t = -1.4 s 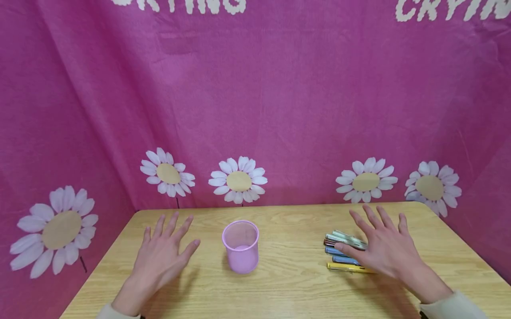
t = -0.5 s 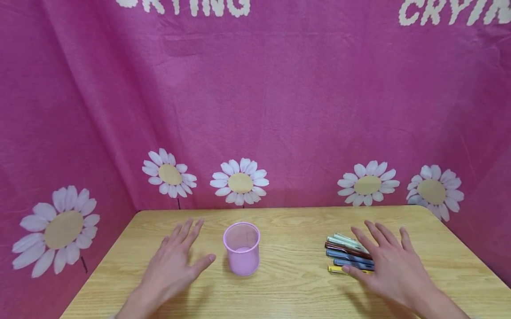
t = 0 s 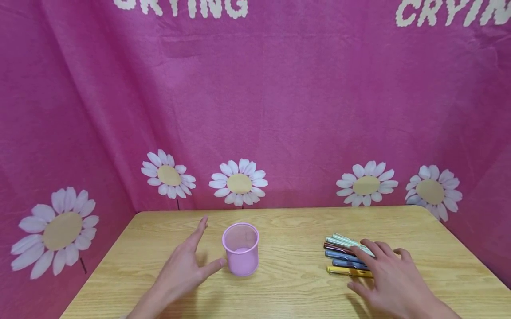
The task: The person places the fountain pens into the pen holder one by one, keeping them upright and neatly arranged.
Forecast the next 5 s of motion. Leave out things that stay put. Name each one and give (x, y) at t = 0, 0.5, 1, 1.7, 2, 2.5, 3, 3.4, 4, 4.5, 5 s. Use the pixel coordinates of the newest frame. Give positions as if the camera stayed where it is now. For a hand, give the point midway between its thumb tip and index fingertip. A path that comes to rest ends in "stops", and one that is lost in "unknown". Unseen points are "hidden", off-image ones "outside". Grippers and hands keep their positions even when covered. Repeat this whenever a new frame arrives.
yellow fountain pen: (353, 272) (353, 272) (353, 272) (352, 277) (350, 278) (347, 283) (347, 285) (345, 285) (341, 287) (332, 273) (314, 251)
left hand: (222, 233) (231, 236) (237, 235) stops
right hand: (346, 262) (346, 268) (346, 275) (347, 277) (345, 277) (342, 282) (340, 282) (338, 284) (336, 285) (328, 273) (311, 249)

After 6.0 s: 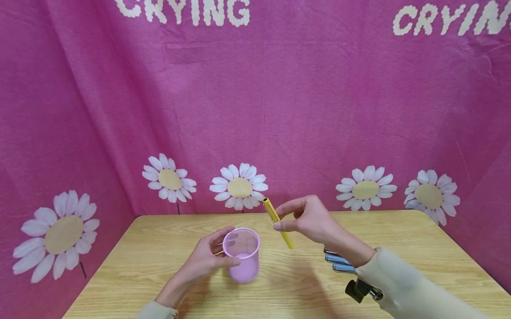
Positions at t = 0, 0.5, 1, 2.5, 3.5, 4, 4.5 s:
yellow fountain pen: (279, 223) (266, 219) (254, 216) (240, 237) (238, 243) (237, 249) (237, 249)
right hand: (276, 219) (265, 213) (255, 211) (241, 233) (238, 240) (247, 235) (287, 241)

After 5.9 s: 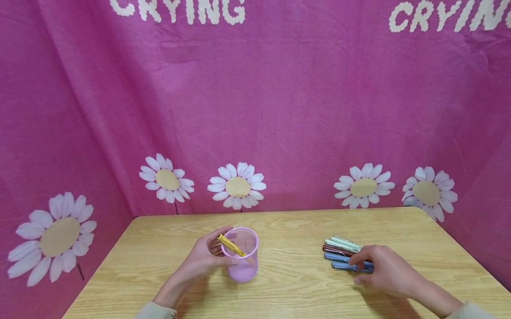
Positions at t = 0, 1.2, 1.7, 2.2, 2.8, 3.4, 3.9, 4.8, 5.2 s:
gray-blue fountain pen: (356, 269) (356, 272) (352, 274) (352, 276) (353, 276) (346, 270) (341, 264) (330, 258) (322, 254)
right hand: (350, 270) (353, 268) (348, 273) (348, 275) (347, 274) (340, 267) (335, 260) (321, 251) (314, 246)

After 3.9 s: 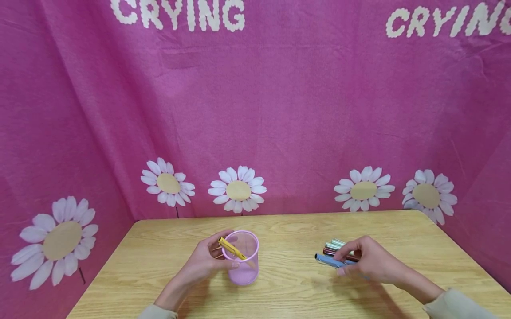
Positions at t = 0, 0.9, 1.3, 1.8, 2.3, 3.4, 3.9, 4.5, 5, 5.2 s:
gray-blue fountain pen: (339, 265) (327, 258) (319, 255) (309, 250) (290, 240) (251, 221) (244, 224) (242, 231) (243, 237) (242, 238)
right hand: (335, 262) (321, 254) (315, 249) (304, 243) (289, 234) (252, 216) (246, 219) (244, 227) (243, 233) (243, 235)

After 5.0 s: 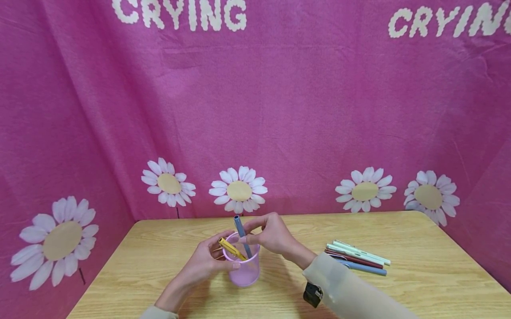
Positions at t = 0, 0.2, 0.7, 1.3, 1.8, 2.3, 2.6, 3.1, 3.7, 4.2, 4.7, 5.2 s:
gray-blue fountain pen: (244, 237) (243, 239) (238, 248) stops
light blue fountain pen: (357, 266) (357, 266) (357, 266) (357, 266) (357, 266) (357, 266) (357, 266) (357, 266) (357, 266) (349, 270) (347, 275) (348, 278)
right hand: (244, 233) (244, 236) (244, 236) (264, 235) (301, 244) (327, 255) (337, 262) (350, 267) (345, 264) (345, 268) (344, 272) (343, 275)

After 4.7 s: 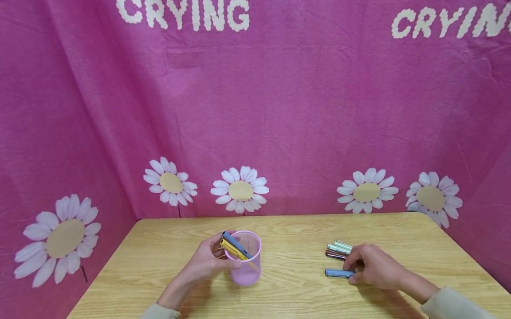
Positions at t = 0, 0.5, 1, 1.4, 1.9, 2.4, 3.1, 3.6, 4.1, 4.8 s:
light blue fountain pen: (350, 275) (351, 277) (351, 277) (350, 277) (349, 274) (337, 270) (323, 265) (304, 256) (288, 249) (266, 238)
right hand: (345, 273) (344, 276) (344, 275) (344, 276) (341, 272) (330, 265) (314, 258) (301, 251) (286, 245) (266, 234)

